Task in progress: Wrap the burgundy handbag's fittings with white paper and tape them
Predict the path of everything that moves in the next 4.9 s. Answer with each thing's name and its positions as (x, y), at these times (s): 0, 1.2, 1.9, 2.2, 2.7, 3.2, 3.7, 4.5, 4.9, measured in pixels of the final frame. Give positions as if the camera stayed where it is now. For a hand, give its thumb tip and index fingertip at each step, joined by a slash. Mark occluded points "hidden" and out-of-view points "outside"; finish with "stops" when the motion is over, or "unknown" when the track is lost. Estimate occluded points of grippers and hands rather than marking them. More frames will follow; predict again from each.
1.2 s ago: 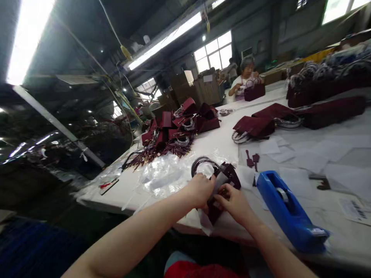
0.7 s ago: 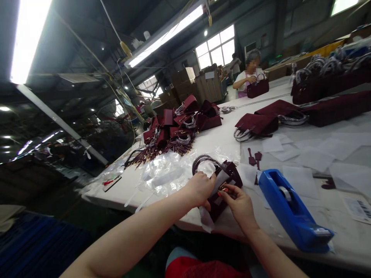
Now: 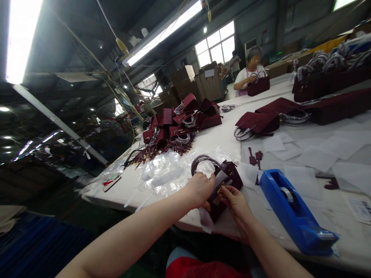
white wrapping paper strip: (220, 180) (220, 180) (219, 180) (219, 179) (219, 179) (224, 188) (224, 187) (226, 184) (227, 182)
left hand: (211, 210)/(215, 176) (215, 190)/(213, 184) (212, 196)/(213, 186) (212, 196)/(212, 186) (214, 190)/(211, 187) (218, 187)/(219, 187) (216, 187)/(219, 193) (224, 195)/(223, 187) (222, 185)/(220, 185)

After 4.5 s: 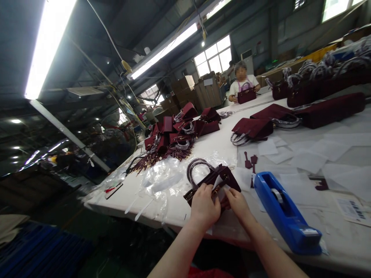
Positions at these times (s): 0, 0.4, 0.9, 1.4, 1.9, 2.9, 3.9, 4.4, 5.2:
burgundy handbag: (214, 191) (216, 189) (217, 187) (216, 187) (217, 202) (213, 199) (214, 199) (213, 198) (212, 197)
left hand: (217, 197)/(216, 189) (215, 187)/(214, 187) (217, 187)/(218, 187) (220, 197)/(218, 188) (214, 196)/(215, 197) (217, 192)/(217, 193) (218, 200)/(222, 195) (217, 201)/(221, 193) (210, 199)/(215, 189)
right hand: (222, 186)/(221, 195) (218, 189)/(217, 195) (217, 184)/(218, 193) (219, 180)/(220, 191) (218, 187)/(220, 193) (217, 187)/(223, 195) (224, 185)/(222, 192) (219, 189)/(222, 194) (261, 200)/(262, 196)

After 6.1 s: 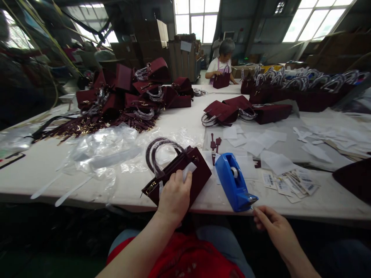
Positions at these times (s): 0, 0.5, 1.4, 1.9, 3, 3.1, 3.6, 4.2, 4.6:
burgundy handbag: (180, 178) (180, 178) (181, 178) (180, 176) (183, 180) (184, 180) (185, 179) (184, 174) (186, 174)
white wrapping paper strip: (189, 170) (189, 171) (189, 172) (187, 170) (192, 174) (193, 174) (188, 180) (180, 172) (181, 173)
piece of clear tape: (253, 207) (222, 189) (191, 173) hidden hidden hidden hidden hidden hidden
left hand: (183, 183)/(190, 172) (184, 184)/(190, 173) (185, 184)/(189, 176) (182, 179)/(184, 173) (187, 184)/(192, 177) (187, 183)/(191, 176) (182, 195)/(184, 181) (172, 186)/(174, 184) (169, 180)/(171, 187)
right hand: (255, 208)/(253, 215) (226, 189)/(224, 193) (189, 172)/(195, 180) (188, 174)/(188, 178) (192, 168)/(191, 173) unknown

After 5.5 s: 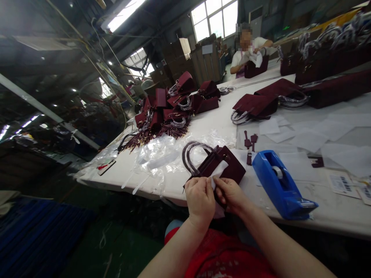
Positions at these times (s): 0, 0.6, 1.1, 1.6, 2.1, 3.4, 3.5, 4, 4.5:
left hand: (208, 179)/(211, 185) (209, 185)/(214, 178) (213, 190)/(221, 182) (213, 191)/(221, 185) (212, 191)/(220, 187) (210, 185)/(215, 183) (210, 186)/(216, 184) (213, 188)/(220, 187) (213, 188)/(219, 186)
right hand: (214, 176)/(219, 193) (216, 176)/(215, 187) (217, 179)/(218, 188) (214, 182)/(219, 189) (223, 181)/(219, 188) (289, 177)/(289, 178) (299, 179)/(298, 183) (297, 191)/(300, 200) (309, 212)/(310, 222)

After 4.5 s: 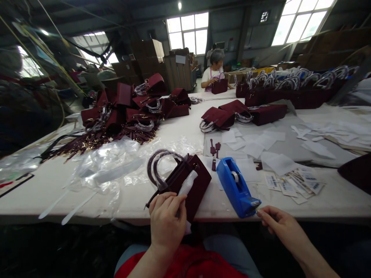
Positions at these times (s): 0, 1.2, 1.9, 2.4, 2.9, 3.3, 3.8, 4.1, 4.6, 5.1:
burgundy handbag: (184, 188) (185, 185) (184, 184) (184, 185) (185, 185) (183, 184) (181, 183) (185, 186) (185, 195) (178, 204)
white wrapping paper strip: (187, 185) (184, 186) (183, 184) (183, 184) (185, 183) (181, 182) (183, 183) (193, 184) (196, 186) hidden
piece of clear tape: (257, 211) (184, 196) hidden hidden hidden hidden hidden hidden hidden hidden
left hand: (181, 201)/(187, 198) (179, 200)/(179, 193) (176, 197)/(180, 188) (175, 196)/(177, 187) (177, 197)/(179, 188) (174, 194)/(174, 186) (178, 199)/(178, 190) (192, 210)/(192, 192) (145, 206)/(143, 192) (137, 200)/(130, 196)
right hand: (257, 210)/(258, 218) (183, 196)/(187, 201) (180, 197)/(181, 197) (177, 195)/(180, 197) (180, 191)/(188, 198) (178, 195)/(180, 197) (185, 185)/(188, 195) unknown

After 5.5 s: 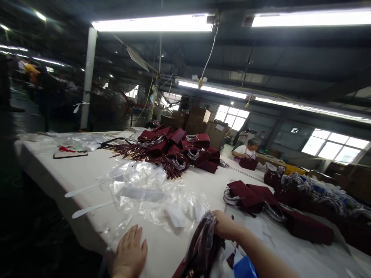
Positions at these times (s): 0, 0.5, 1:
burgundy handbag: (202, 255) (224, 201) (236, 169)

